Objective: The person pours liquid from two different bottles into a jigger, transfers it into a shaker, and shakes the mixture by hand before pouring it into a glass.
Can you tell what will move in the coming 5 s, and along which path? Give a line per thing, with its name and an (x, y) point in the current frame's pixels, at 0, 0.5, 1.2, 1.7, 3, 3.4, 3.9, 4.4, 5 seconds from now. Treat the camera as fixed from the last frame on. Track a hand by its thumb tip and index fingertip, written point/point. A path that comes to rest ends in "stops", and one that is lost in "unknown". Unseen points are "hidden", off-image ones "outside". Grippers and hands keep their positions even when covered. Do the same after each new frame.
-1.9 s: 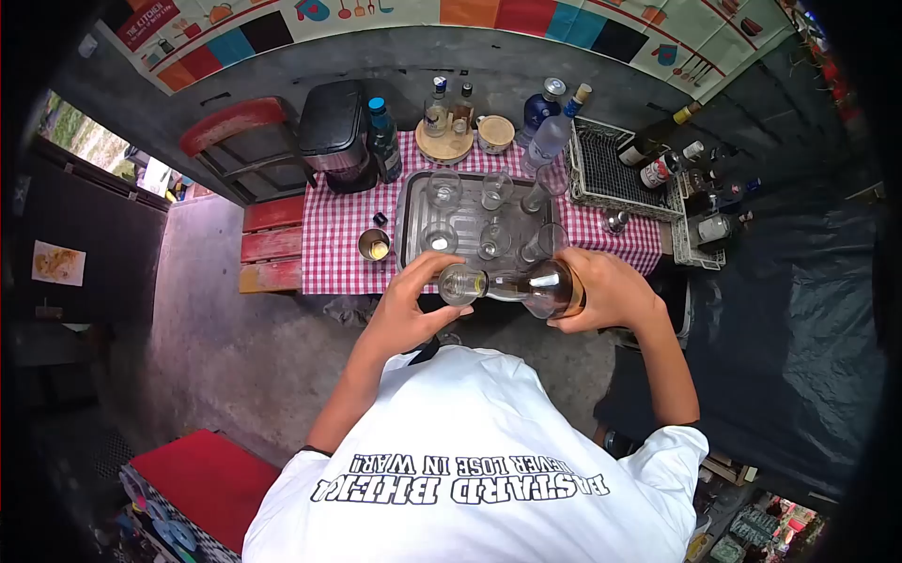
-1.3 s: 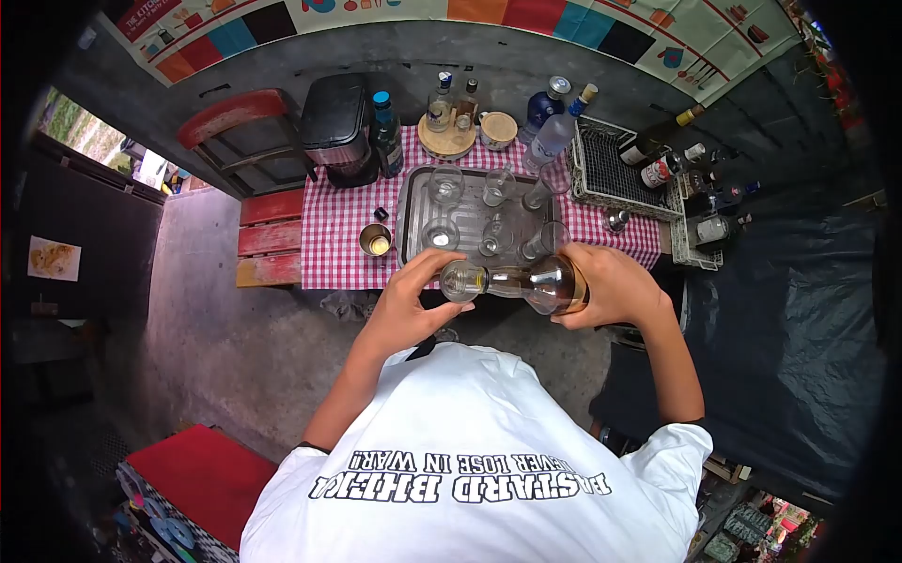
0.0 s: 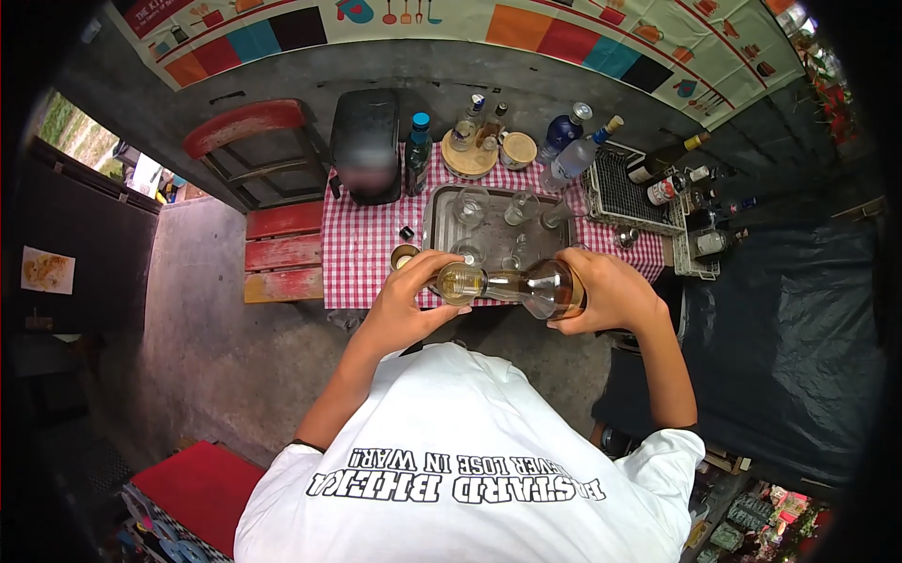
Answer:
small clear shot glass: (455, 284) (406, 269) (274, 270) (249, 289) (306, 255) (368, 263) (396, 267) (398, 267) (398, 255)
round-shouldered liquor bottle: (544, 289) (488, 272) (362, 205) (339, 210) (355, 219) stops
left hand: (464, 310)/(463, 261) (415, 298)/(407, 245) (283, 291)/(269, 252) (261, 302)/(245, 271) (318, 271)/(306, 238) (383, 279)/(371, 246) (409, 279)/(396, 252) (411, 274)/(394, 251) (412, 261)/(394, 231)
right hand: (558, 323)/(565, 269) (491, 316)/(500, 252) (355, 239)/(367, 187) (335, 232)/(347, 194) (383, 244)/(388, 221) (462, 328)/(464, 320) (475, 356)/(482, 354) (489, 364)/(495, 365) (492, 363)/(497, 362)

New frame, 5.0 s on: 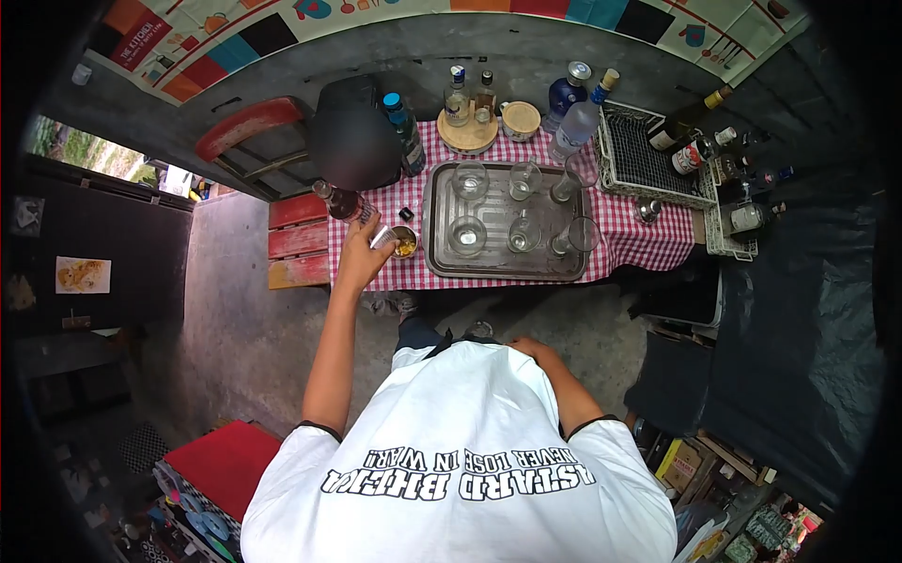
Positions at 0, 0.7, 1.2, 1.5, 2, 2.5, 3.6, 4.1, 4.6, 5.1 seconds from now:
small clear shot glass: (382, 238) (367, 266) (327, 248) (322, 244) (323, 241) (341, 245) (367, 246) stops
square bottle of amber liquor: (485, 99) (485, 99) (485, 99) (485, 99) (485, 99) (485, 99) (485, 99) (483, 98) (504, 84) (387, 260)
small dark screw cap: (486, 75) (486, 75) (486, 75) (486, 75) (486, 75) (486, 75) (486, 75) (490, 75) (555, 36) (396, 218)
left hand: (394, 243)/(377, 214) (383, 273)/(368, 258) (339, 260)/(333, 241) (333, 256)/(329, 235) (333, 253)/(328, 232) (351, 256)/(342, 236) (376, 270)/(350, 252) (371, 341)/(352, 335) (341, 341)/(327, 335) (375, 294)/(378, 241)
right hand: (498, 347)/(508, 345) (483, 335)/(483, 336) (445, 323)/(458, 319) (435, 323)/(449, 319) (428, 318)/(442, 311) (435, 274)/(443, 261) (487, 92)/(498, 75) (481, 83)/(485, 77) (540, 39)/(536, 40) (380, 229)/(383, 227)

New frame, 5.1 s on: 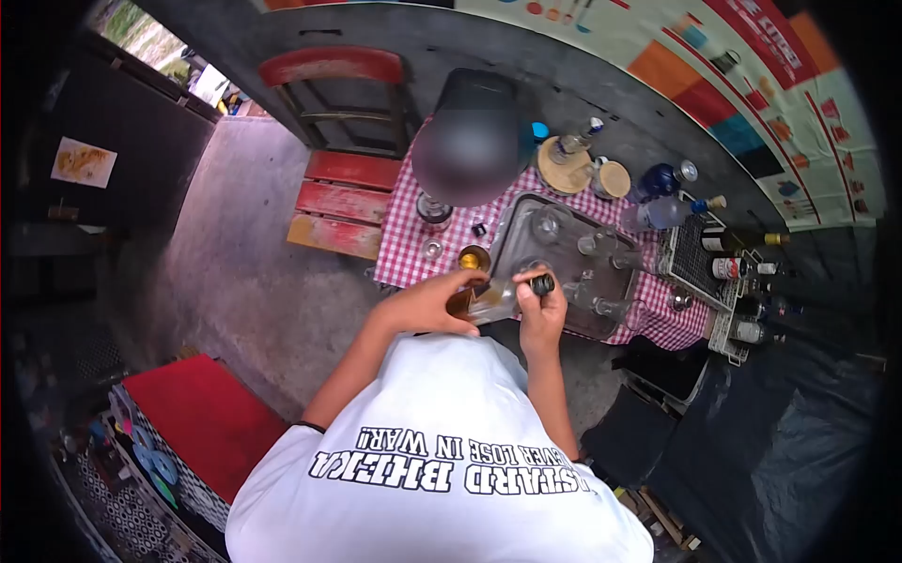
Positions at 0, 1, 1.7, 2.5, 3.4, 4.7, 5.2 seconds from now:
square bottle of amber liquor: (489, 300) (378, 314) (388, 308) (448, 289) (496, 287) (529, 294) (512, 301)
small dark screw cap: (543, 284) (387, 325) (402, 322) (506, 281) (569, 283) (601, 301) (594, 273)
left hand: (476, 335)/(486, 277) (358, 330)/(363, 299) (369, 326)/(382, 292) (449, 313)/(451, 273) (502, 313)/(499, 274) (534, 324)/(537, 289) (527, 336)/(531, 303)
right hand: (518, 285)/(517, 281) (374, 333)/(385, 313) (390, 335)/(405, 313) (498, 299)/(505, 274) (557, 310)/(566, 269) (601, 311)/(604, 288) (593, 310)/(581, 286)

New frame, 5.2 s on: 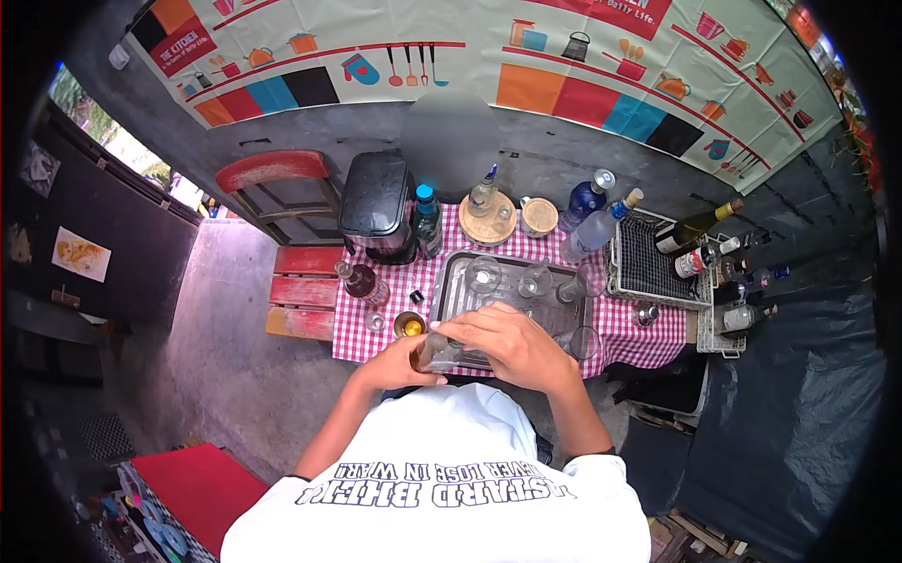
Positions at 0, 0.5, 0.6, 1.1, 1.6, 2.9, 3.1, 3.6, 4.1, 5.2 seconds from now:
small clear shot glass: (374, 322) (374, 322) (374, 322) (374, 322) (374, 322) (374, 322) (374, 322) (376, 322) (375, 326) (327, 333)
square bottle of amber liquor: (433, 355) (421, 358) (411, 359) (348, 392) (362, 375) (320, 404) (332, 404) (414, 370) (426, 372) (391, 366)
small dark screw cap: (472, 308) (456, 283) (435, 280) (422, 280) stops
left hand: (443, 384)/(446, 353) (431, 391)/(433, 357) (421, 389)/(420, 355) (369, 405)/(354, 387) (376, 379)/(363, 342) (342, 345)/(344, 320) (369, 340)/(364, 310) (384, 334)/(376, 309) (383, 336)/(374, 318) (340, 345)/(334, 323)
right hand: (477, 345)/(443, 322) (452, 299)/(457, 279) (429, 292)/(438, 280) (422, 287)/(420, 275) (441, 279)/(444, 254) (305, 403)/(318, 380) (314, 400)/(327, 378) (380, 377)/(398, 354) (402, 363)/(415, 331) (363, 372)/(375, 336)

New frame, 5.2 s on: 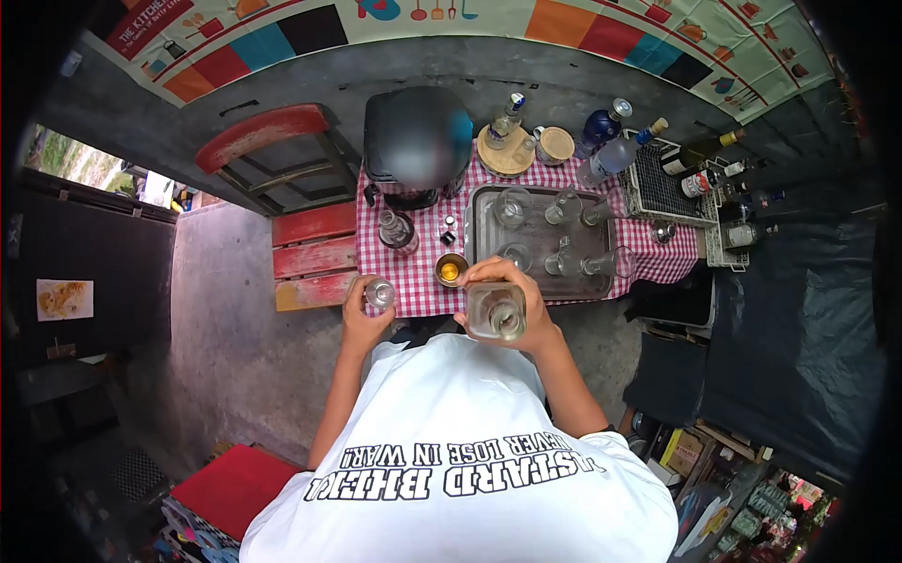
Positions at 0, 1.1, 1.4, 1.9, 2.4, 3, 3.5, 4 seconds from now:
small clear shot glass: (378, 294) (393, 305) (449, 307) (487, 317) (480, 317) (462, 312) (419, 316) (335, 326)
square bottle of amber liquor: (495, 311) (500, 306) (544, 299) (572, 306) (567, 309) (555, 302) (511, 297) (441, 304)
left hand: (391, 304)/(380, 281) (416, 321)/(412, 280) (463, 326)/(463, 278) (497, 332)/(501, 284) (493, 332)/(494, 289) (478, 333)/(476, 285) (448, 329)/(436, 287) (369, 340)/(351, 294)
right hand: (459, 326)/(473, 282) (505, 335)/(525, 299) (560, 328)/(575, 290) (595, 333)/(609, 302) (589, 335)/(602, 305) (577, 334)/(591, 299) (502, 333)/(516, 291) (439, 337)/(447, 300)

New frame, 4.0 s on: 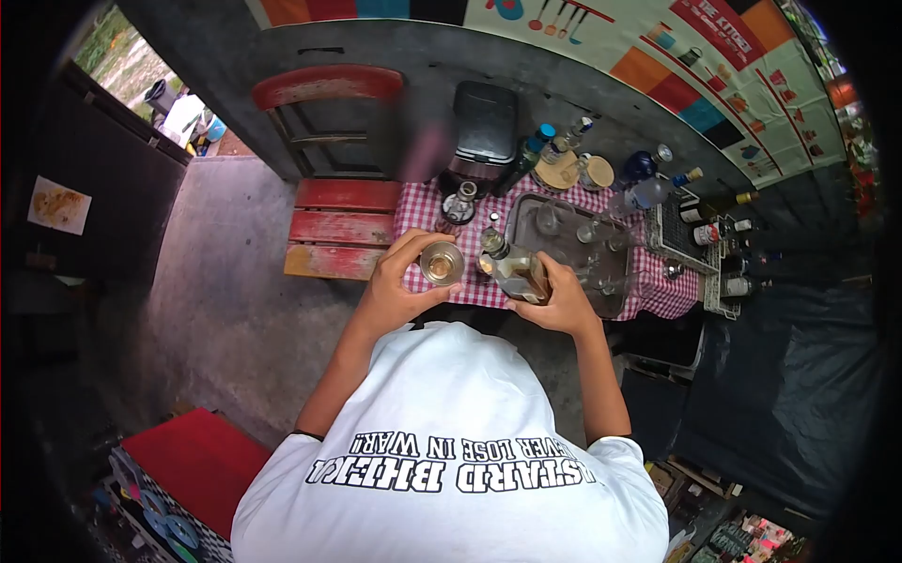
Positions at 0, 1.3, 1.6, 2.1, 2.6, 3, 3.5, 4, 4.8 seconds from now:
small clear shot glass: (441, 263) (401, 259) (403, 259) (403, 255) (390, 250) (357, 248) (333, 269) (339, 264) (474, 282)
square bottle of amber liquor: (519, 274) (481, 270) (484, 271) (478, 266) (462, 262) (437, 259) (437, 262) (440, 255) (436, 255)
left hand: (456, 291)/(451, 241) (411, 291)/(415, 240) (411, 287)/(416, 239) (411, 284)/(416, 235) (402, 279)/(404, 230) (372, 270)/(366, 229) (351, 287)/(338, 250) (357, 281)/(344, 247) (486, 299)/(472, 263)
right hand: (512, 306)/(524, 272) (499, 305)/(532, 271) (505, 303)/(535, 272) (502, 300)/(535, 270) (463, 294)/(479, 259) (434, 282)/(447, 263) (427, 275)/(435, 251) (429, 267)/(439, 241) (519, 373)/(527, 367)

